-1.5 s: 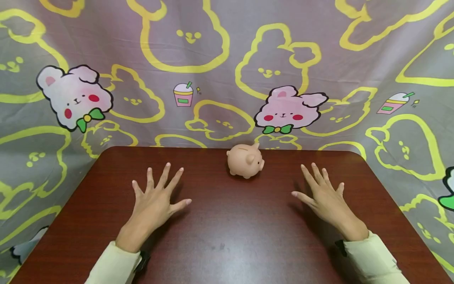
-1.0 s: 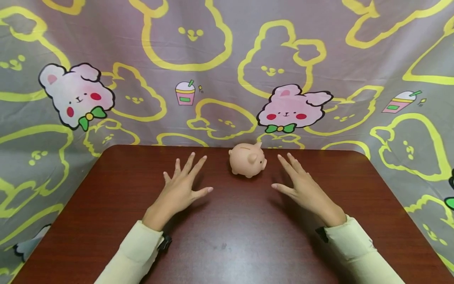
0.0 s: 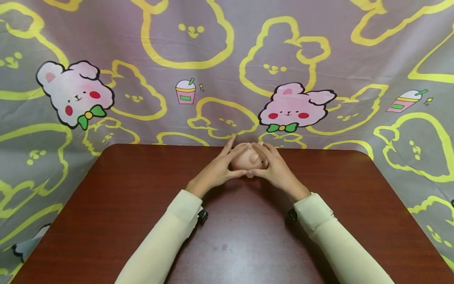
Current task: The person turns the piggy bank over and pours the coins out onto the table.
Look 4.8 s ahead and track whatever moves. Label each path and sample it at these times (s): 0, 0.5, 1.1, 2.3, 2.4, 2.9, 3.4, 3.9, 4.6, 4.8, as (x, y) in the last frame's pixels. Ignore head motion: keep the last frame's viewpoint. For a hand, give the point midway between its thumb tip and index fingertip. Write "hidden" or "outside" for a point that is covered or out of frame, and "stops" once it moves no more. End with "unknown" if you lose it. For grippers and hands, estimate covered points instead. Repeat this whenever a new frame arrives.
left hand: (247, 159) (249, 159) (250, 159) (249, 168) (248, 168) (246, 164) (244, 161) (247, 161) (249, 166) (248, 167)
right hand: (251, 158) (248, 158) (250, 157) (253, 159) (253, 158) (248, 164) (245, 171) (249, 167) (257, 157) (257, 157)

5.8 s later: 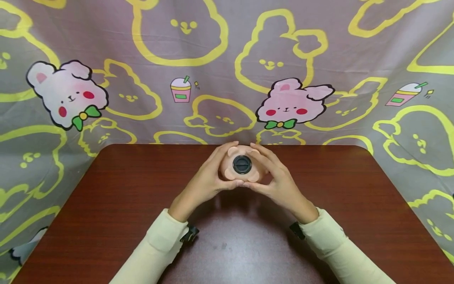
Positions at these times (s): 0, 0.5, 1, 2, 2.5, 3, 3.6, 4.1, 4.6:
pink piggy bank: (243, 165) (246, 168) (246, 170) (245, 174) stops
round black plug: (242, 164) (246, 161) (247, 164) (249, 170) (250, 171) (251, 173) stops
left hand: (241, 163) (245, 168) (247, 170) (248, 175) (248, 176) (249, 177) (249, 178) stops
right hand: (246, 169) (250, 166) (249, 170) (249, 172) (249, 173) (249, 173) (251, 175) stops

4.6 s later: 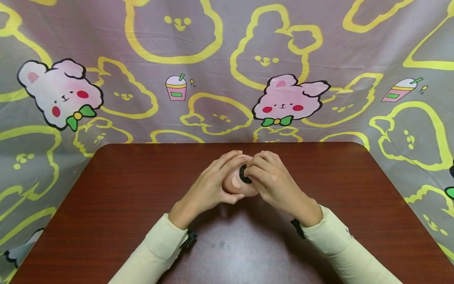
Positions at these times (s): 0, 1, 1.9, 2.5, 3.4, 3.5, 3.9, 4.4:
round black plug: (247, 174) (256, 171) (300, 165) (310, 174) stops
right hand: (247, 176) (258, 172) (302, 164) (311, 172) (312, 173) (311, 171) (295, 165) (265, 162)

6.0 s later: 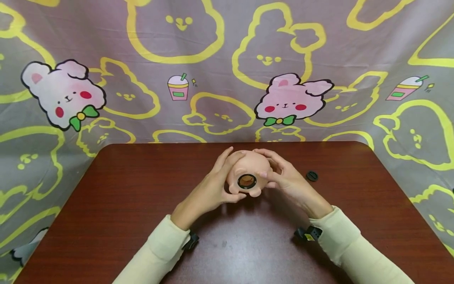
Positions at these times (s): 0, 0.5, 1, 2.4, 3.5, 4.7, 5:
pink piggy bank: (249, 172) (245, 172) (242, 170) (246, 167) (244, 165) (243, 162) (243, 160)
left hand: (245, 175) (242, 169) (240, 166) (241, 167) (241, 175) (239, 164) (238, 160)
right hand: (256, 163) (250, 171) (248, 172) (250, 167) (248, 173) (244, 164) (245, 160)

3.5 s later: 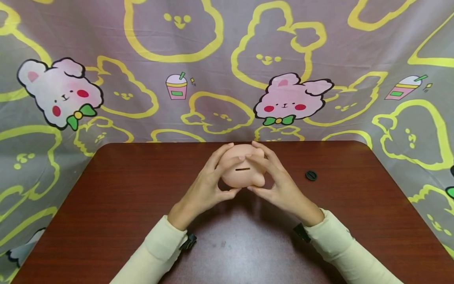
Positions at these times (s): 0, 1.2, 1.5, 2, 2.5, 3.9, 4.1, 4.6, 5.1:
pink piggy bank: (243, 166) (242, 162) (242, 160) (242, 155) stops
left hand: (240, 175) (238, 164) (237, 161) (238, 153) (241, 146) (243, 155) (242, 156) (241, 158) (239, 151)
right hand: (247, 173) (243, 164) (244, 160) (254, 149) (256, 148) (253, 150) (248, 155) (245, 160) (255, 147)

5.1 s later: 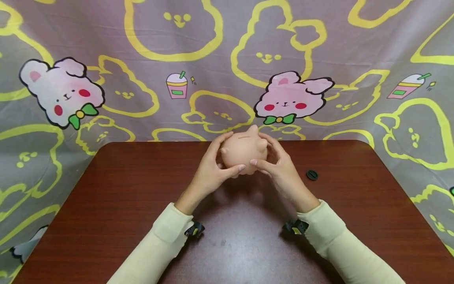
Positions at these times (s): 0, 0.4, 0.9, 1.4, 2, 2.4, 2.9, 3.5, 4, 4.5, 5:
pink piggy bank: (244, 152) (246, 153) (246, 154) (245, 154) (244, 154) (243, 154) (245, 157) (245, 157) (243, 160) (244, 165) (244, 159)
left hand: (239, 150) (241, 148) (242, 150) (242, 155) (240, 156) (239, 154) (243, 161) (243, 160) (238, 148) (237, 152) (241, 157)
right hand: (255, 146) (258, 147) (258, 147) (249, 152) (246, 157) (250, 152) (252, 157) (254, 155) (253, 153) (253, 154) (250, 157)

